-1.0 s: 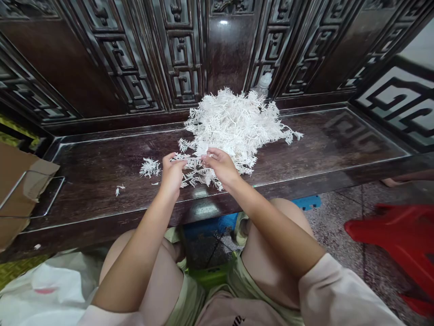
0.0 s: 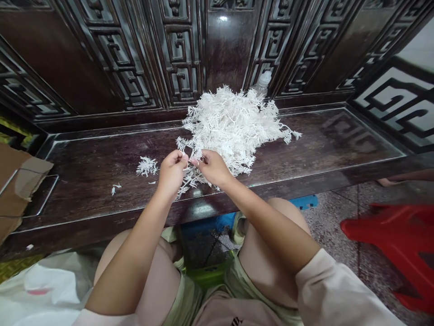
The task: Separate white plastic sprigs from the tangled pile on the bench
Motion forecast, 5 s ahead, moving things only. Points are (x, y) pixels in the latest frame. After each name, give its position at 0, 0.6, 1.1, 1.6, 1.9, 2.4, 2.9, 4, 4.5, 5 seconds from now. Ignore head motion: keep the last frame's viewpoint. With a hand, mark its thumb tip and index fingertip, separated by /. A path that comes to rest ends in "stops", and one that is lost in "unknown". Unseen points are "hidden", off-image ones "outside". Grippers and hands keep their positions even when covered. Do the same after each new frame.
white plastic branch with sprigs: (193, 177) (189, 179) (188, 183) (189, 183) (191, 185) (192, 184) (188, 187) (186, 193) (187, 193) (184, 190)
left hand: (180, 152)/(178, 160) (182, 163)/(179, 162) (196, 162)/(179, 165) (192, 152)/(175, 162) (196, 159)/(178, 162) (194, 158)/(178, 163) (161, 148)/(152, 153) unknown
right hand: (194, 160)/(202, 165) (196, 160)/(199, 164) (195, 162)/(200, 168) (194, 155)/(197, 162) (196, 158)/(200, 164) (195, 159)/(198, 163) (201, 151)/(205, 156) (200, 160)/(202, 164) (200, 161)/(201, 164) (193, 160)/(195, 165)

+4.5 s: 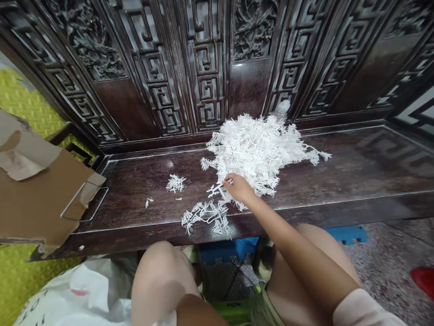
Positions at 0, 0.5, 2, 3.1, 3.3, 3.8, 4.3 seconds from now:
white plastic branch with sprigs: (211, 211) (210, 208) (219, 215) (221, 217) (220, 215) (214, 201) (218, 203)
right hand: (223, 181)/(224, 184) (218, 180)/(219, 185) (214, 179)/(211, 181) (214, 181)/(216, 188) (230, 171)/(230, 177) (221, 172)/(220, 176) (218, 177)/(216, 176)

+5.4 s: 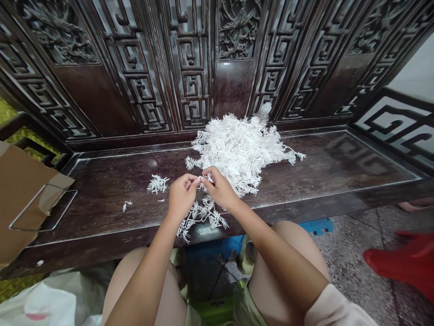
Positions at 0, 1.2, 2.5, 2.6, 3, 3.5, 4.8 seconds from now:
white plastic branch with sprigs: (203, 212) (209, 210) (213, 214) stops
left hand: (200, 179)/(200, 182) (203, 180)/(202, 185) (205, 178)/(205, 184) (209, 181)/(206, 185) (205, 183)/(203, 188) (201, 179)/(203, 187) (205, 184)/(203, 187)
right hand: (204, 179)/(202, 178) (214, 172)/(213, 174) (206, 177)/(208, 176) (207, 176)/(208, 176) (205, 178)/(207, 178) (204, 181)/(206, 183) (206, 182)/(209, 187)

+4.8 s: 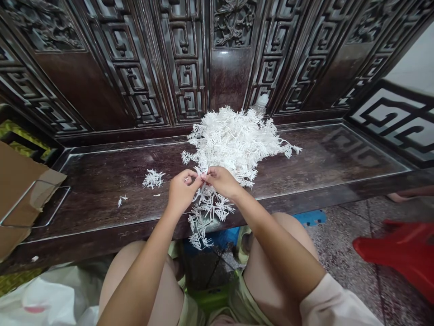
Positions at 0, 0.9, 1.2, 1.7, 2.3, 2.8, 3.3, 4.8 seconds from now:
small bunch of white plastic sprigs: hidden hidden (163, 170) (187, 183) (189, 185) hidden hidden (182, 182)
left hand: (201, 178)/(199, 181) (200, 178)/(196, 185) (167, 171)/(166, 173) (187, 172)/(190, 178) (194, 175)/(197, 174) (201, 173)/(202, 175) (202, 174)/(200, 180) (185, 169)/(188, 176)
right hand: (201, 175)/(204, 180) (200, 182)/(199, 183) (208, 170)/(210, 175) (199, 177)/(203, 181) (201, 176)/(204, 180) (202, 174)/(203, 179) (201, 179)/(204, 185) (200, 178)/(205, 184)

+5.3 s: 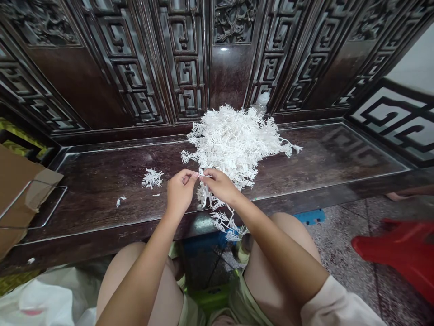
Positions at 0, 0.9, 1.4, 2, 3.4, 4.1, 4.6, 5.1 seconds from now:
white plastic branch with sprigs: (217, 206) (214, 203) (223, 192) (219, 195) (220, 197) (214, 197) (201, 188) (202, 178)
small bunch of white plastic sprigs: hidden hidden hidden (171, 168) (155, 177) hidden hidden hidden
left hand: (198, 174)/(198, 178) (193, 170)/(194, 179) (175, 167)/(176, 176) (173, 165)/(175, 169) (157, 166)/(159, 165) (201, 175)/(199, 166) (192, 169)/(192, 163) (208, 185)/(201, 183)
right hand: (202, 176)/(203, 182) (204, 173)/(202, 181) (224, 159)/(221, 164) (210, 166)/(208, 172) (209, 167)/(207, 172) (205, 167)/(208, 160) (205, 167)/(205, 172) (216, 155)/(215, 161)

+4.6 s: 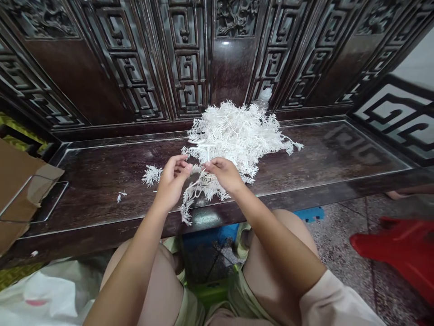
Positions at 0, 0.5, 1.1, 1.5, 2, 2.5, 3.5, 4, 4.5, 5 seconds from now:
white plastic branch with sprigs: (201, 184) (203, 174) (208, 178) (200, 180) (198, 182) (199, 185) (212, 200) (199, 198) (208, 196) (208, 192)
left hand: (193, 165)/(193, 159) (209, 181)/(201, 180) (204, 176)/(203, 174) (198, 169)/(196, 166) (197, 167)/(194, 164) (201, 172)/(199, 172) (197, 168)/(194, 170) (200, 178)/(199, 181) (198, 177)/(199, 183) (173, 168)/(175, 169)
right hand: (206, 163)/(206, 168) (217, 151)/(216, 157) (231, 149)/(235, 145) (207, 165)/(206, 164) (197, 175)/(198, 174) (200, 174)/(198, 179) (200, 170)/(200, 178) (200, 178)/(203, 183) (201, 178)/(206, 183) (201, 167)/(201, 173)

